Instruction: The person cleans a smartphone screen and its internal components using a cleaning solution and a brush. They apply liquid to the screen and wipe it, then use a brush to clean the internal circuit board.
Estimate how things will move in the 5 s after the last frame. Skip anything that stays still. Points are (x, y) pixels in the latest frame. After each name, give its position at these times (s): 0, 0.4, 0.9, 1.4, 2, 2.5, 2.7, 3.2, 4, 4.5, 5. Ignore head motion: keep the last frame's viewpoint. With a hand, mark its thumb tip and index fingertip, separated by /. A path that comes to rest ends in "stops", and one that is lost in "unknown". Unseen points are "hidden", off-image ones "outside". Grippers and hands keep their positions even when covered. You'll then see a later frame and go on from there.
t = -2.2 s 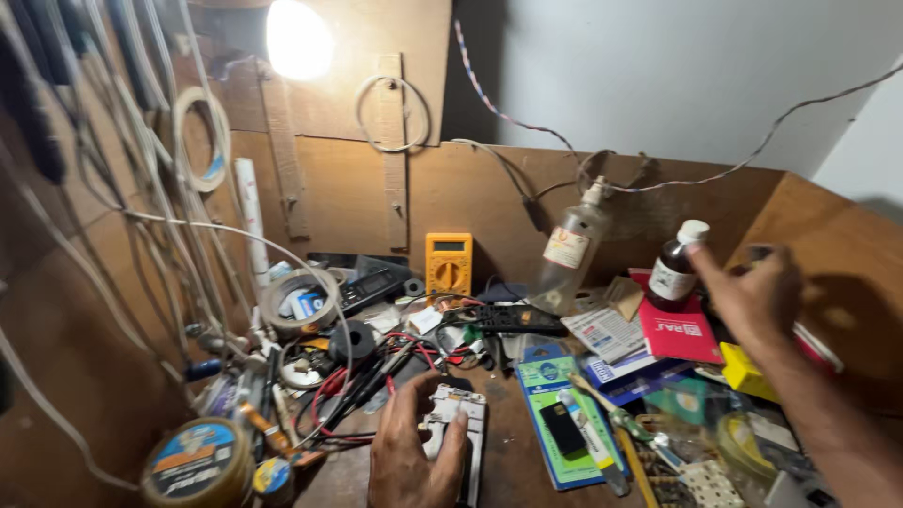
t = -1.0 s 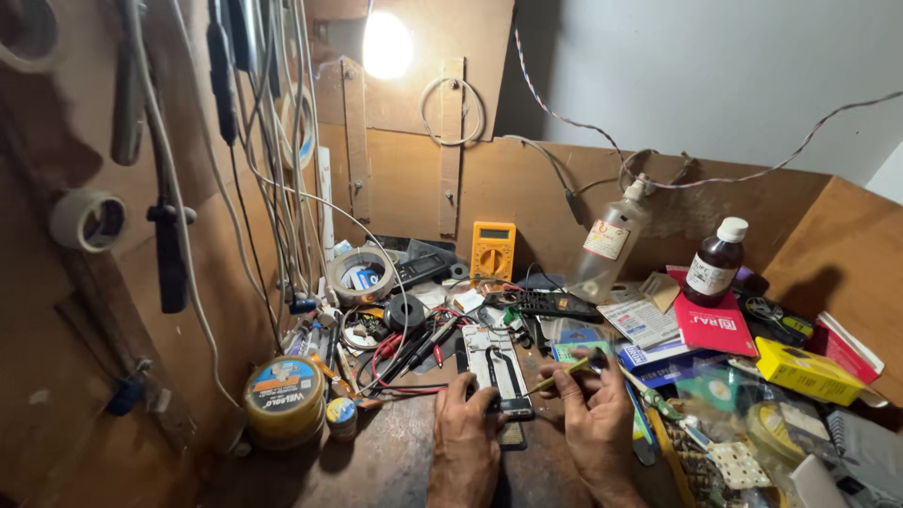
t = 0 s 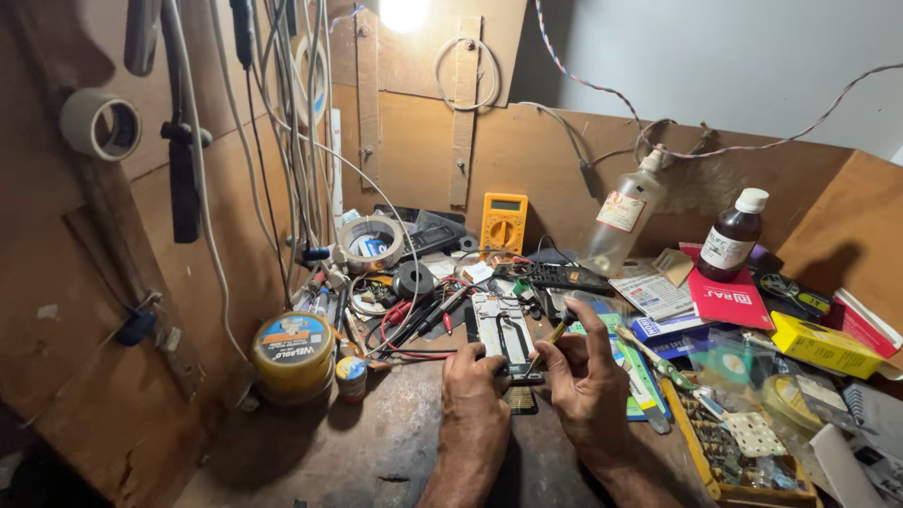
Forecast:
thin yellow screwdriver: (553, 339) (548, 336) (546, 335) (546, 340) (546, 329) (547, 335) (543, 336) (552, 337) (534, 343) (546, 342) (545, 342)
left hand: (499, 384)/(501, 360) (497, 382)/(501, 361) (498, 381)/(502, 360) (495, 385)/(501, 362) (491, 383)/(499, 359) (491, 384)/(500, 361) (490, 385)/(498, 359) (489, 384)/(478, 335) (495, 382)/(479, 340) (504, 381)/(498, 343) (505, 380)/(499, 346)
right hand: (539, 351)/(569, 300) (531, 354)/(556, 296) (527, 353)/(556, 294) (532, 353)/(559, 295) (523, 346)/(554, 289) (526, 351)/(557, 293) (525, 348)/(556, 292) (536, 342)/(564, 291) (522, 341)/(536, 292) (540, 336)/(558, 290) (542, 342)/(558, 294)

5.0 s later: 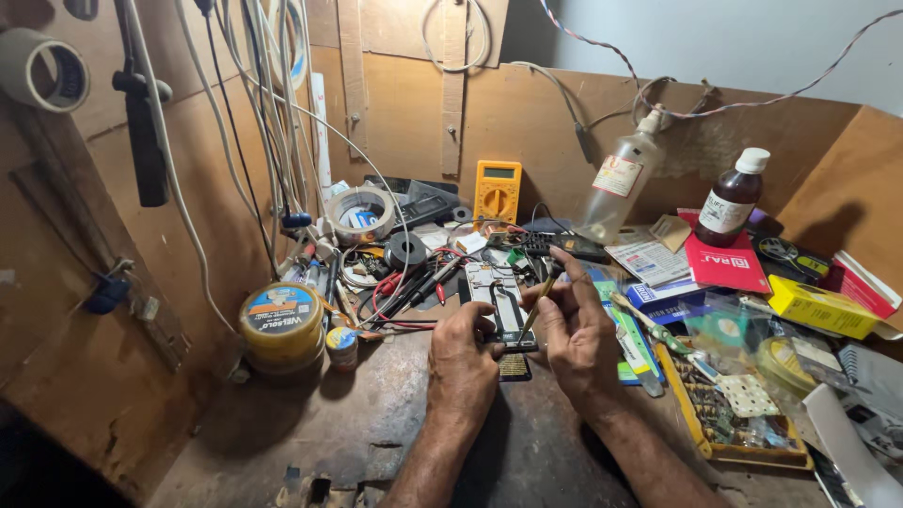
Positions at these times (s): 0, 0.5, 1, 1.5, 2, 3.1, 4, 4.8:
thin yellow screwdriver: (538, 306) (537, 304) (547, 298) (541, 297) (567, 297) stops
left hand: (499, 346)/(492, 312) (495, 343)/(490, 312) (495, 346)/(490, 314) (492, 347)/(489, 314) (495, 347)/(491, 316) (456, 349)/(458, 325) (498, 354)/(492, 297) (495, 346)/(494, 311)
right hand: (535, 306)/(551, 256) (529, 301)/(549, 253) (541, 304)/(560, 252) (528, 310)/(551, 254) (564, 293)/(597, 245) (567, 292)/(599, 248) (564, 293)/(598, 247) (555, 296)/(583, 249)

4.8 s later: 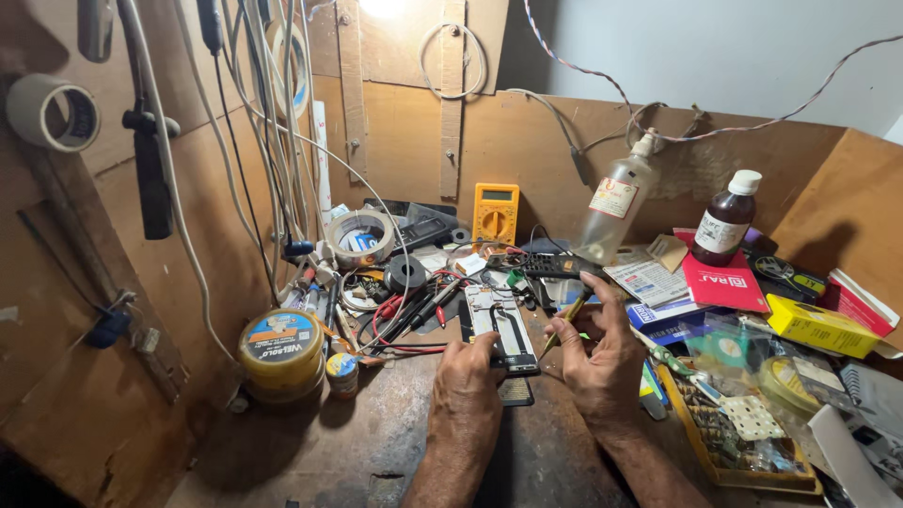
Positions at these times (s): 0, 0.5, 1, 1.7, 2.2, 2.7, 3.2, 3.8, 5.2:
right hand: (555, 321)/(581, 274) (540, 328)/(566, 279) (537, 337)/(557, 278) (530, 338)/(564, 276) (538, 336)/(567, 275) (548, 323)/(571, 275) (548, 322)/(566, 273) (541, 317)/(561, 274) (549, 318)/(572, 270)

